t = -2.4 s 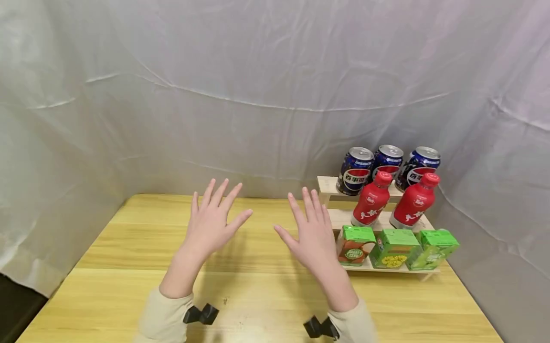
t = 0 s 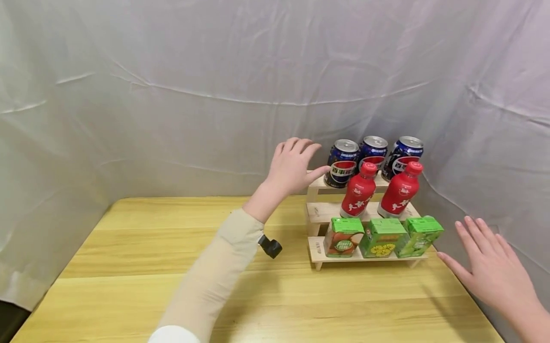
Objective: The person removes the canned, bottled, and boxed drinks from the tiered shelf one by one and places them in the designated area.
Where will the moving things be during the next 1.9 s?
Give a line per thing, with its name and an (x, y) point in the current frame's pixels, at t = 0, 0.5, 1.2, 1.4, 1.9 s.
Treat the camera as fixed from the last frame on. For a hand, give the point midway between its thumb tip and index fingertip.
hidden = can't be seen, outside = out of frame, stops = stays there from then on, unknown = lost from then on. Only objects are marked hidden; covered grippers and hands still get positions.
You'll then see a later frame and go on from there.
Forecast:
left hand: (326, 157) (331, 156) (340, 158) stops
right hand: (449, 239) (434, 262) (422, 268) stops

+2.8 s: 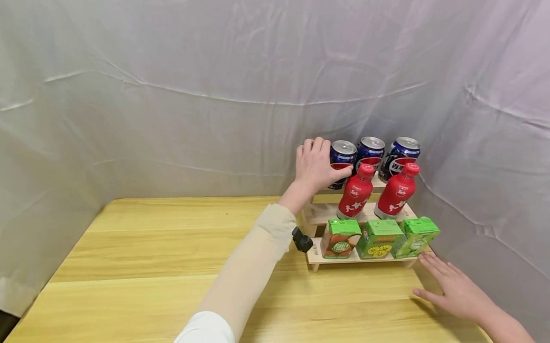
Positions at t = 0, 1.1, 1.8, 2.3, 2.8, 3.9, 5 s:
blue Pepsi can: (341, 164) (315, 164) (281, 171) (243, 187) (215, 206) (181, 213) (168, 215)
left hand: (342, 158) (317, 157) (284, 161) (253, 175) (230, 190) (196, 199) (178, 205)

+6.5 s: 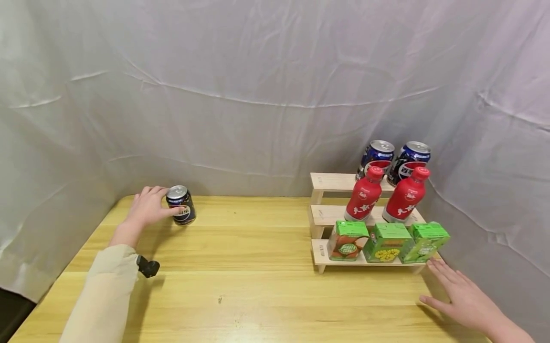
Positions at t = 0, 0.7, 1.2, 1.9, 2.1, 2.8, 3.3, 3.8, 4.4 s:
left hand: (179, 198) (181, 192) (194, 188) (227, 180) (239, 177) (284, 168) (314, 158) (337, 151) (359, 148)

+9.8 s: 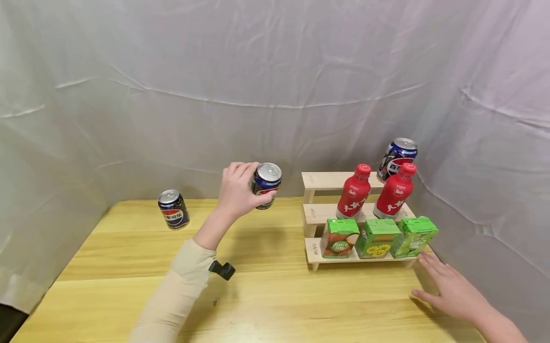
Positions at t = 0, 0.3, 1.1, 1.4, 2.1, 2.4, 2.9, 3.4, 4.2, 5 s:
blue Pepsi can: (266, 186) (251, 189) (234, 201) (229, 203) (220, 207) (218, 207) (215, 207) (211, 207) stops
left hand: (270, 180) (257, 185) (237, 198) (231, 200) (224, 204) (222, 203) (217, 202) (212, 201) (211, 200) (221, 195)

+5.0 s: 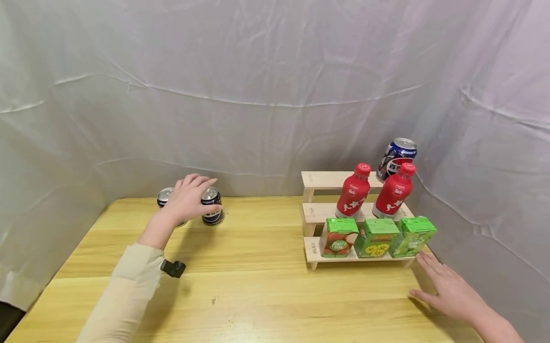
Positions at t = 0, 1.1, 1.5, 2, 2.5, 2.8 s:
left hand: (221, 193) (263, 180) (284, 169) (320, 160) (350, 147) (368, 141)

